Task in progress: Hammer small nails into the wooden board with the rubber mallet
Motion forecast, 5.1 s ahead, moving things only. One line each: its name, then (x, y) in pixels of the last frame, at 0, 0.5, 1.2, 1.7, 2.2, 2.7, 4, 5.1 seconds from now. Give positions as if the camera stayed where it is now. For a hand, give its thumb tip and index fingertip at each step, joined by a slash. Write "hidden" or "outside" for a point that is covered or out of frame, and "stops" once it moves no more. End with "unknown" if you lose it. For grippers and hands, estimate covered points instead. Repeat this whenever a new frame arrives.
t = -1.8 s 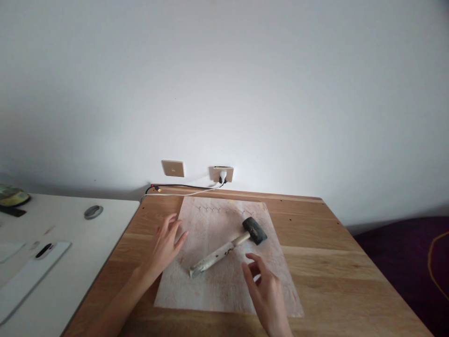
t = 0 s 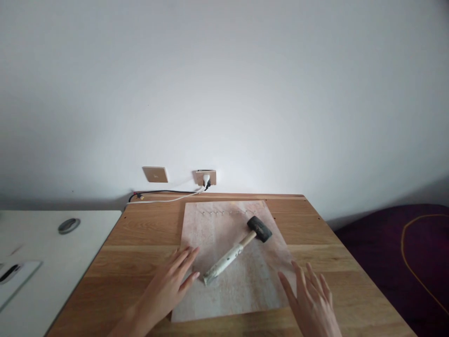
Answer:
rubber mallet with pale handle: (240, 247) (240, 247) (233, 261) stops
square wooden board: (233, 255) (206, 262) stops
bunch of small metal nails: (222, 213) (222, 213) (222, 213) (222, 213) (222, 213) hidden hidden (203, 234)
left hand: (196, 271)/(200, 249) (160, 276)/(165, 267) (179, 221)/(187, 218) (180, 221)/(187, 220) (187, 213)/(186, 215) (188, 205)/(185, 212) (194, 210)/(197, 216) (201, 221)/(203, 225)
right hand: (299, 289)/(280, 274) (263, 252)/(261, 249) (249, 224)/(250, 223) (230, 213)/(230, 217) (221, 210)/(228, 217) (229, 201)/(225, 211) (214, 206)/(216, 214) (196, 231)/(184, 231)

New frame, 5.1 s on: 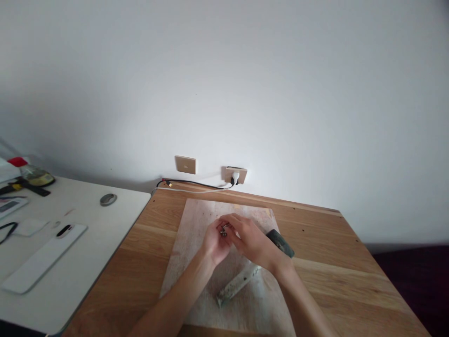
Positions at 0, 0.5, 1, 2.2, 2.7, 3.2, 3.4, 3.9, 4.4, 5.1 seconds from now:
rubber mallet with pale handle: (255, 268) (255, 268) (255, 268) (255, 268) (255, 268) (263, 272) (269, 280) (293, 282) (292, 283) (289, 267)
square wooden board: (229, 259) (229, 259) (231, 261) (164, 250) (227, 267) (236, 267) stops
bunch of small metal nails: (224, 230) (231, 232) (235, 244) stops
left hand: (227, 218)/(230, 223) (230, 220)/(237, 230) (191, 248)/(190, 236) (114, 234)/(113, 230) (173, 257)/(175, 251) (222, 243)/(229, 241) (233, 241)/(241, 243) (253, 225)/(257, 226) (261, 225)/(265, 227) (262, 227)/(269, 222)
right hand: (227, 228)/(215, 226) (276, 244)/(271, 243) (290, 277)/(293, 269) (216, 268)/(215, 258) (293, 280)/(292, 277) (248, 275)/(247, 271) (258, 279)/(258, 274) (286, 289)/(290, 273) (287, 288)/(286, 275) (283, 264)/(280, 255)

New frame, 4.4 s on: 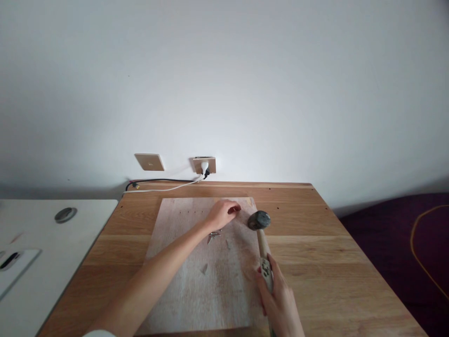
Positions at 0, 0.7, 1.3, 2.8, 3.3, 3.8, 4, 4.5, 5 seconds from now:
rubber mallet with pale handle: (265, 262) (259, 248) (255, 247) (248, 246) (244, 248) (249, 249) (248, 250) (244, 248) (234, 248)
left hand: (236, 212)/(240, 213) (237, 214)/(243, 207) (233, 216)/(238, 207) (227, 213)/(233, 204) (215, 245)/(216, 239) (219, 212)/(223, 210) (219, 212)/(222, 212) (220, 214)/(222, 213) (213, 219)/(216, 216)
right hand: (259, 269)/(261, 256) (252, 247)/(254, 238) (249, 248)/(252, 238) (241, 246)/(243, 236) (237, 249)/(240, 238) (242, 249)/(244, 242) (243, 248)/(244, 242) (238, 248)/(239, 239) (229, 250)/(232, 239)

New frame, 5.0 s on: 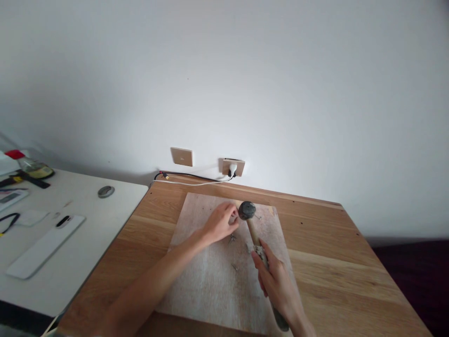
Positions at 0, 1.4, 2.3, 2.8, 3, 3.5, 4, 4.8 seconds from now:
rubber mallet with pale handle: (259, 252) (249, 246) (262, 255) (252, 251) (246, 243) (243, 244) (254, 248) (237, 241)
left hand: (236, 220)/(239, 218) (226, 215)/(231, 205) (223, 213)/(224, 218) (222, 212)/(228, 210) (224, 213)/(226, 213) (219, 218)/(221, 215) (224, 217)/(229, 219) (216, 211)/(220, 204)
right hand: (253, 253)/(253, 243) (244, 245)/(244, 237) (255, 253)/(255, 245) (246, 250)/(246, 241) (240, 244)/(240, 234) (236, 244)/(237, 236) (247, 246)/(246, 240) (230, 242)/(232, 232)

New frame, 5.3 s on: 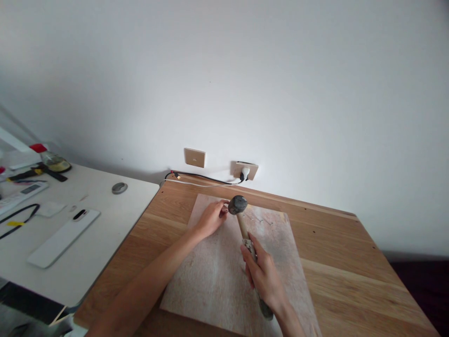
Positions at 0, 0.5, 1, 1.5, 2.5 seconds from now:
rubber mallet with pale handle: (248, 244) (247, 245) (266, 249) (261, 252) (244, 244)
left hand: (225, 214)/(231, 206) (224, 214)/(230, 204) (246, 261)/(246, 262) (219, 210)/(223, 211) (220, 213)/(225, 205)
right hand: (242, 245)/(243, 235) (240, 246)/(241, 235) (260, 248)/(259, 239) (254, 251)/(252, 244) (237, 245)/(237, 234)

